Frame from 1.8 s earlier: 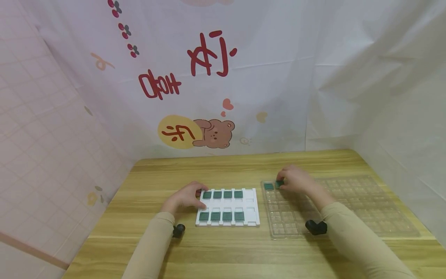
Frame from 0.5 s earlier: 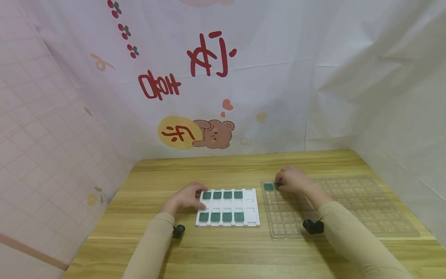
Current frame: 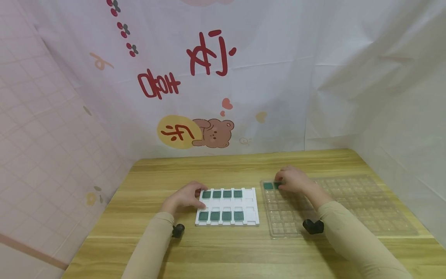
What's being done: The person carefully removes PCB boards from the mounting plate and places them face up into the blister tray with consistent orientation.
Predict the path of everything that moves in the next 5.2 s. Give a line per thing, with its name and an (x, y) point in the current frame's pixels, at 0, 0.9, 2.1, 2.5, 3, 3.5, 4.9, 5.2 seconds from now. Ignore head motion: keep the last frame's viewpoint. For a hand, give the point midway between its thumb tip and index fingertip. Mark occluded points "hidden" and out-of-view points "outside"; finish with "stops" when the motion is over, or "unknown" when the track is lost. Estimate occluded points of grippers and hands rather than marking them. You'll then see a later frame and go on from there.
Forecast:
right hand: (279, 186) (276, 181) (250, 185) (243, 189) (239, 191) (236, 193) stops

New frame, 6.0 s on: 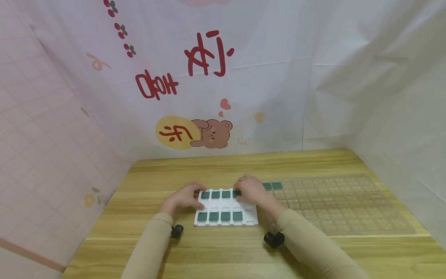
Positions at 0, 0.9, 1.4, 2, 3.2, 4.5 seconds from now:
small green square PCB: (236, 194) (237, 193) (238, 192) (245, 192) (267, 182) (285, 177)
right hand: (236, 196) (236, 196) (238, 195) (245, 194) (268, 185) (286, 178)

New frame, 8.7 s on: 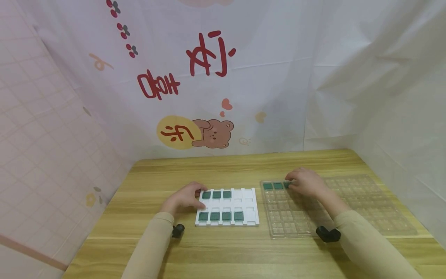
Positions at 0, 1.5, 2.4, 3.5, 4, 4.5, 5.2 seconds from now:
right hand: (290, 184) (273, 185) (247, 201) (237, 217) stops

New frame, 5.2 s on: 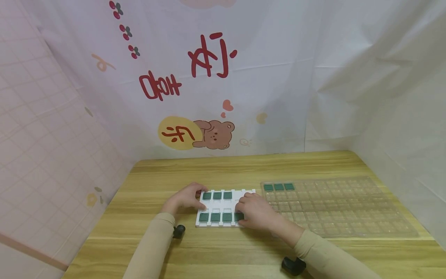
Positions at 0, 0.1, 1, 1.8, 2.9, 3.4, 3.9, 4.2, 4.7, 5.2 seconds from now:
small green square PCB: (239, 216) (239, 216) (239, 217) (239, 216) (250, 198) (260, 187) (265, 188) (267, 189) (269, 192) (270, 194)
right hand: (239, 220) (239, 220) (239, 219) (240, 218) (250, 201) (260, 191) (266, 190) (268, 191) (270, 194) (271, 196)

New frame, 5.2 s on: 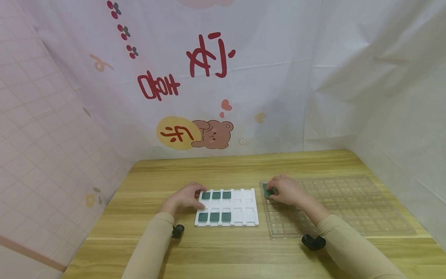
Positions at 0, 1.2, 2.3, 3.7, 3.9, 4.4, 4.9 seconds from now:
right hand: (270, 195) (270, 196) (268, 186) (239, 186) (235, 190) (231, 195) (226, 194)

